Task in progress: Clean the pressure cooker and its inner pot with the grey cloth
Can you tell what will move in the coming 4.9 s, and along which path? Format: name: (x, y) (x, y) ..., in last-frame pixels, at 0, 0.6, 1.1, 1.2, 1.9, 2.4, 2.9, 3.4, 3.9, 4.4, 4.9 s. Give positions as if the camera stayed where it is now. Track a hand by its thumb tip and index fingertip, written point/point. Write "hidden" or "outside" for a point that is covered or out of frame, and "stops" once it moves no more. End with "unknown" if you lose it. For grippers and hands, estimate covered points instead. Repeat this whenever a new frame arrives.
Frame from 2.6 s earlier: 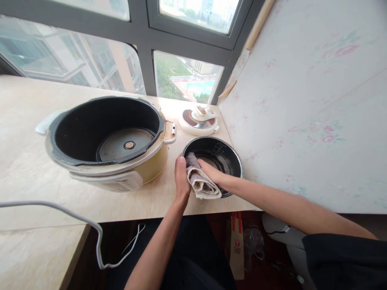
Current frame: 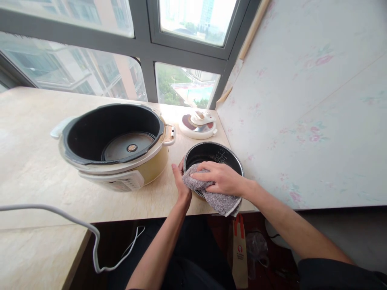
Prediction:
grey cloth: (213, 192) (254, 176) (254, 194) (247, 197) (238, 178) (238, 156) (251, 178) (251, 195) (222, 206) (242, 194) (251, 171)
gold inner pot with black lining: (213, 168) (213, 172) (212, 170) (210, 170) (210, 178) (208, 175) (206, 180) (212, 184) (222, 181) (209, 183) (209, 177)
left hand: (172, 162)/(189, 156) (223, 196)/(224, 182) (219, 183)/(214, 187) (216, 175)/(214, 179) (196, 164)/(184, 181) (174, 162)/(167, 177) (173, 159)/(170, 174) (181, 156)/(183, 154) (212, 156)/(200, 179) (190, 154)/(179, 170) (183, 151)/(173, 166)
right hand: (205, 185)/(189, 180) (256, 168)/(259, 158) (257, 184)/(263, 175) (249, 189)/(258, 176) (244, 166)/(242, 148) (237, 147)/(233, 142) (242, 167)/(248, 146) (245, 173)/(251, 149) (225, 207)/(225, 191) (238, 188)/(245, 161) (247, 157)/(246, 149)

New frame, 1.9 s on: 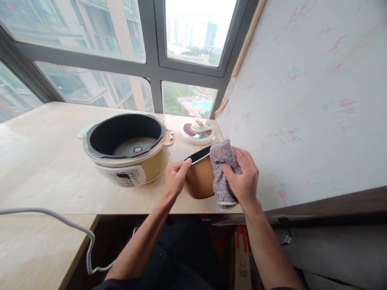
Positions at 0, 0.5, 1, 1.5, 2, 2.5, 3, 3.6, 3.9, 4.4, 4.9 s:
grey cloth: (224, 172) (231, 158) (237, 174) (234, 185) (205, 189) (226, 184) (238, 169) (230, 176) (220, 180) (201, 183) (233, 164)
gold inner pot with black lining: (201, 172) (201, 172) (201, 177) (203, 178) (210, 174) (202, 178) (203, 174) (203, 177) (201, 179) (199, 176) (200, 175)
left hand: (189, 160)/(179, 175) (172, 160)/(166, 172) (172, 158)/(169, 172) (178, 154)/(180, 153) (203, 154)/(192, 173) (186, 153)/(176, 167) (181, 152)/(171, 164) (186, 154)/(188, 166) (200, 155)/(194, 169) (188, 152)/(178, 166) (175, 154)/(167, 169)
right hand: (229, 161)/(226, 146) (229, 149)/(226, 145) (230, 164)/(234, 146) (231, 168)/(233, 146) (210, 194)/(204, 172) (224, 181)/(228, 156) (235, 156)/(234, 149) (226, 162)/(226, 152) (220, 167)/(224, 153) (205, 174)/(200, 153) (229, 154)/(230, 144)

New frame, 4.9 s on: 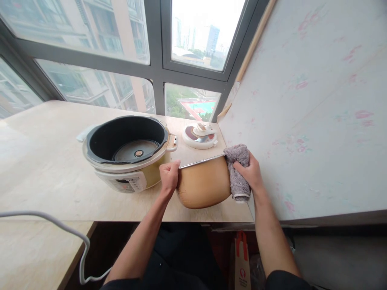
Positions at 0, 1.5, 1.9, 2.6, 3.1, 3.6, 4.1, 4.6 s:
grey cloth: (238, 171) (251, 194) (244, 183) (250, 190) (243, 168) (193, 168) (189, 172) (208, 166)
gold inner pot with black lining: (204, 182) (210, 193) (208, 181) (208, 180) stops
left hand: (178, 160)/(169, 175) (182, 181)/(180, 181) (183, 176)/(186, 169) (185, 176)/(189, 164) (184, 175)/(182, 160) (177, 164)/(183, 157) (174, 166)/(183, 160) (185, 176)/(183, 158)
right hand: (234, 161)/(234, 150) (245, 189)/(244, 173) (239, 179)/(243, 169) (246, 175)/(252, 171) (253, 148)/(251, 147) (190, 152)/(197, 147) (186, 174)/(182, 159) (212, 160)/(201, 151)

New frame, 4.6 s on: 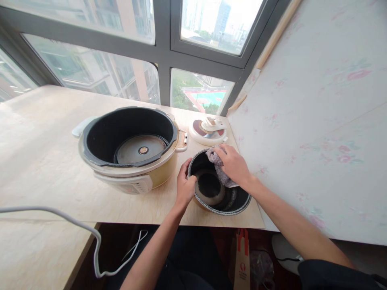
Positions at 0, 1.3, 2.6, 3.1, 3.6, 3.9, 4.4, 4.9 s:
grey cloth: (220, 168) (209, 198) (219, 171) (250, 179) (224, 171) (201, 156) (165, 178) (184, 162)
gold inner pot with black lining: (219, 183) (218, 182) (232, 175) (228, 176) (237, 182) stops
cream and gold pressure cooker body: (130, 149) (130, 149) (130, 149) (130, 149) (130, 149) (130, 149) (138, 153) (138, 152)
left hand: (195, 179)/(193, 159) (194, 177)/(192, 159) (210, 174)/(204, 158) (218, 173)/(211, 158) (146, 166)/(159, 167) (42, 140)/(61, 139) (86, 142)/(87, 130) (88, 142)/(88, 129)
right hand: (224, 161)/(212, 151) (219, 202)/(199, 199) (226, 179)/(217, 161) (252, 172)/(260, 158) (226, 159)/(231, 147) (202, 145)/(208, 134) (163, 186)/(175, 167) (180, 163)/(195, 149)

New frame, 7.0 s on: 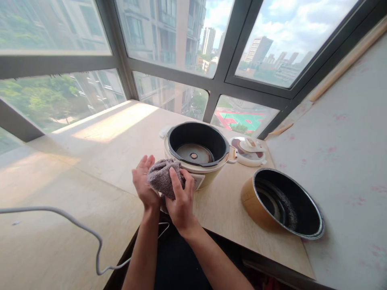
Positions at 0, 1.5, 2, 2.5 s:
grey cloth: (163, 177) (177, 180) (162, 173) (161, 170)
left hand: (135, 170)/(147, 155) (180, 180)/(175, 168) (160, 150)/(157, 149) (143, 149)/(162, 150)
right hand: (169, 186)/(171, 169) (229, 145)/(228, 148) stops

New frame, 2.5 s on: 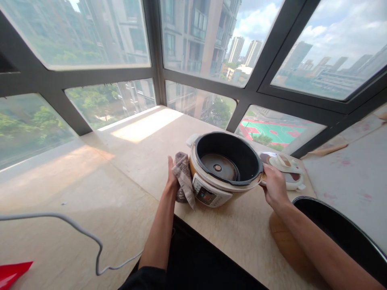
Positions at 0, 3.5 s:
grey cloth: (184, 177) (189, 167)
left hand: (170, 154)/(186, 156) (195, 150)/(195, 151)

